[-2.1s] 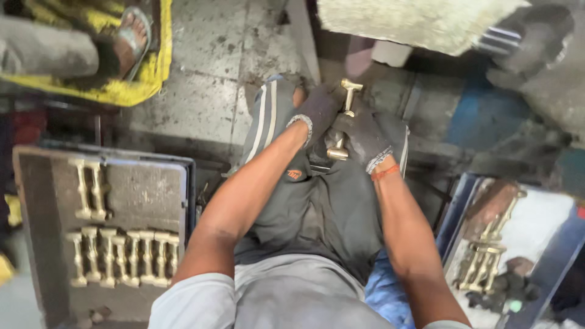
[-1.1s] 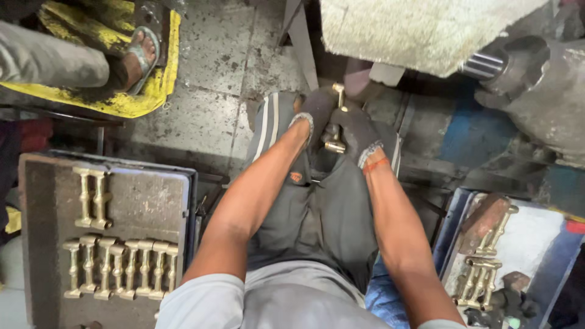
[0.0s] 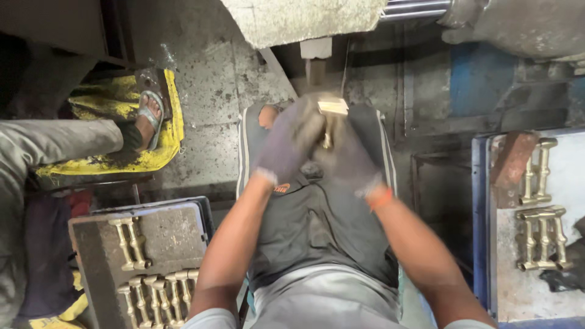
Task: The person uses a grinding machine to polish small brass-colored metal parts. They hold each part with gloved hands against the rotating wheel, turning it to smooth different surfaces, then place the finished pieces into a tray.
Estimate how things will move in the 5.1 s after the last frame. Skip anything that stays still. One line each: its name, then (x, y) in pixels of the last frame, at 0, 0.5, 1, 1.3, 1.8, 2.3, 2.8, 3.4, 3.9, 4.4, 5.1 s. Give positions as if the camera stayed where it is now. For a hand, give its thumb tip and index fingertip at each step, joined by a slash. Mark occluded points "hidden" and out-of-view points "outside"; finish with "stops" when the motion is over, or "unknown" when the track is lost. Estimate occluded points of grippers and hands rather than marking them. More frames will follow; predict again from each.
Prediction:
brass pipe fitting: (329, 126) (330, 110) (522, 179) (562, 203) (559, 220) hidden hidden hidden outside outside hidden
brass pipe fitting: (136, 242) (136, 242) (136, 242) (136, 242) (136, 242) (136, 242) (138, 237) (258, 171) (329, 141) (395, 135) (316, 79)
reddish-brown polishing compound bar: (514, 163) (514, 163) (514, 163) (514, 163) (514, 163) (518, 145) (521, 129) (440, 77) (399, 85) (515, 107) (520, 127)
left hand: (318, 120)/(328, 105) (304, 94)/(311, 99) (318, 148)/(330, 125) (227, 153)/(226, 134) (188, 209)/(181, 198) (138, 225)/(124, 218) (152, 240)/(142, 239) (251, 179)/(248, 143) (287, 162)/(286, 134) (344, 150)/(351, 120) (300, 48)/(296, 37)
right hand: (312, 146)/(314, 126) (297, 116)/(298, 114) (442, 183)/(445, 174) (539, 207)/(547, 203) (543, 223)/(551, 219) (397, 129)/(403, 119) (494, 151)/(515, 143) (399, 101)/(397, 92) (391, 112)/(395, 96) (484, 102)/(525, 78) (310, 113)/(315, 98)

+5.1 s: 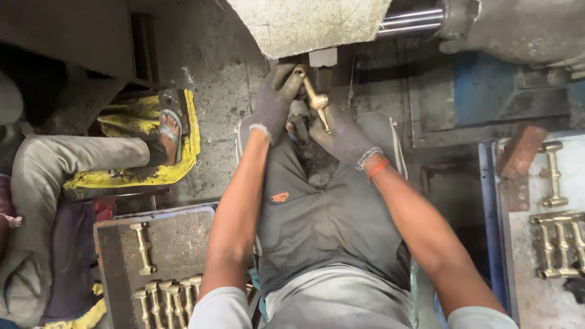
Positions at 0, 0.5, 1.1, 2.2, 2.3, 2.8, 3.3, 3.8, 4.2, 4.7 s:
brass pipe fitting: (316, 101) (325, 95) (327, 94) (321, 103) (321, 101) (330, 103) (328, 99) (334, 102) (329, 154) (322, 96)
left hand: (303, 72)/(301, 62) (305, 60)/(298, 69) (327, 129)/(316, 106) (297, 74)/(298, 85) (297, 74)/(294, 85) (309, 108)/(304, 91) (307, 111)/(308, 106) (311, 97)/(319, 113) (301, 128)/(305, 115) (302, 64)/(305, 66)
right hand: (316, 132)/(321, 118) (343, 96)/(318, 110) (342, 70)/(339, 57) (343, 121)/(340, 103) (348, 116)/(340, 106) (365, 84)/(361, 81) (347, 78)/(347, 78) (358, 64)/(356, 70) (321, 186)/(319, 186) (309, 123)/(308, 114)

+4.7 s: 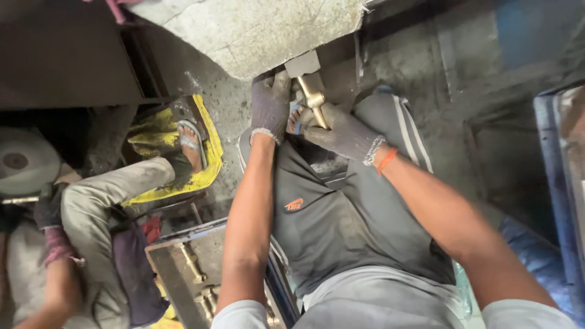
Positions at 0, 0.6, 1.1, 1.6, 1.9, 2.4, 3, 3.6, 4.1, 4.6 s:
brass pipe fitting: (314, 100) (313, 102) (315, 94) (315, 91) (318, 96) (340, 95) (345, 86) (339, 92) (337, 90) (338, 84)
left hand: (286, 72)/(291, 71) (276, 86)/(279, 86) (326, 136)/(309, 111) (299, 124)/(290, 104) (281, 108)/(281, 89) (298, 123)/(292, 90) (308, 105)/(299, 82) (298, 97)/(300, 89) (294, 92)/(298, 97) (294, 91)/(298, 103)
right hand: (305, 134)/(303, 125) (344, 62)/(316, 112) (325, 67)/(316, 53) (343, 65)/(332, 54) (347, 82)/(343, 66) (367, 100)/(367, 75) (369, 79)/(364, 66) (363, 76)/(361, 77) (354, 69)/(358, 71) (356, 64)/(358, 65)

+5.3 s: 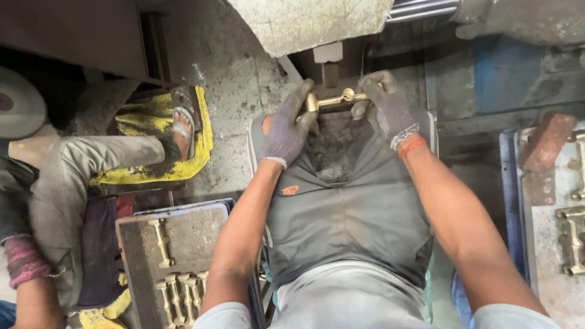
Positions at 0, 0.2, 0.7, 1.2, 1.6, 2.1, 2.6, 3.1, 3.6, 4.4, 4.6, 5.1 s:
brass pipe fitting: (347, 97) (346, 92) (345, 94) (344, 92) (350, 92) (342, 158) (343, 97) (345, 97) (345, 97) (344, 91) (350, 91) (347, 107)
left hand: (313, 113)/(309, 82) (312, 107)/(305, 82) (312, 94)/(313, 94) (308, 86)/(312, 101) (314, 75)/(323, 97) (321, 142)/(317, 112) (315, 108)/(307, 77) (314, 104)/(306, 85) (312, 94)/(312, 93) (306, 86)/(314, 106) (321, 93)/(320, 94) (309, 126)/(306, 95)
right hand: (367, 83)/(367, 83) (367, 79)/(368, 79) (363, 83)/(369, 80) (361, 80)/(365, 77) (366, 76)/(369, 73) (352, 176)/(345, 155) (366, 83)/(366, 82) (363, 86)/(370, 82) (363, 86)/(369, 83) (361, 79)/(364, 75) (367, 78)/(369, 75) (367, 97)/(367, 92)

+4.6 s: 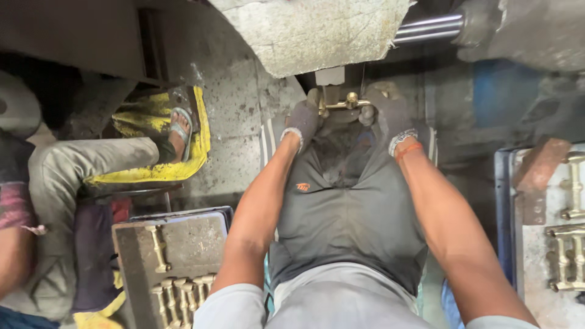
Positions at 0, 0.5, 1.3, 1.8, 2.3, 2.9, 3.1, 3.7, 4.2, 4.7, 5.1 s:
brass pipe fitting: (351, 102) (349, 120) (346, 109) (344, 108) (350, 102) (342, 169) (347, 160) (337, 154) (341, 148) (341, 147) (347, 142)
left hand: (321, 102)/(320, 103) (311, 137)/(308, 106) (312, 114)/(311, 103) (311, 106)/(314, 107) (313, 93)/(320, 106) (342, 144)/(341, 136) (331, 146)/(339, 128) (323, 130)/(319, 123) (334, 126)/(343, 123) (333, 125)/(343, 126) (339, 128)/(348, 130)
right hand: (369, 92)/(371, 88) (369, 111)/(369, 106) (362, 106)/(370, 100) (363, 102)/(371, 97) (370, 96)/(378, 91) (331, 183)/(333, 160) (340, 175)/(335, 158) (330, 166)/(322, 144) (329, 161)/(325, 144) (331, 154)/(328, 145) (337, 148)/(337, 141)

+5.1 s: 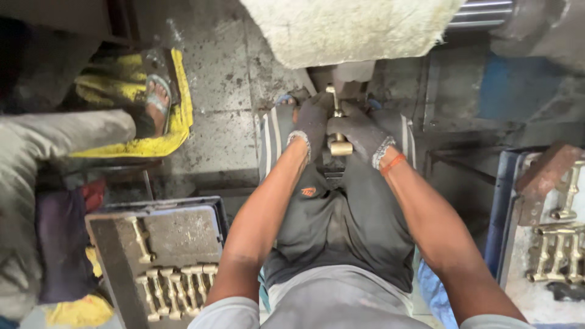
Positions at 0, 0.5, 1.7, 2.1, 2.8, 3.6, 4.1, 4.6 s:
brass pipe fitting: (337, 117) (340, 142) (327, 121) (329, 109) (347, 160) (331, 131) (332, 127) (335, 117)
left hand: (328, 100)/(338, 101) (324, 113)/(339, 107) (318, 96)/(329, 96) (321, 89)/(328, 92) (359, 200)/(363, 174) (327, 105)/(340, 99) (324, 99)/(340, 98) (323, 100)/(337, 100)
right hand: (327, 125)/(327, 117) (331, 156)/(325, 145) (311, 134)/(308, 123) (314, 120)/(312, 113) (372, 157)/(356, 133) (318, 146)/(315, 130) (320, 142)/(317, 131) (323, 127)/(323, 124)

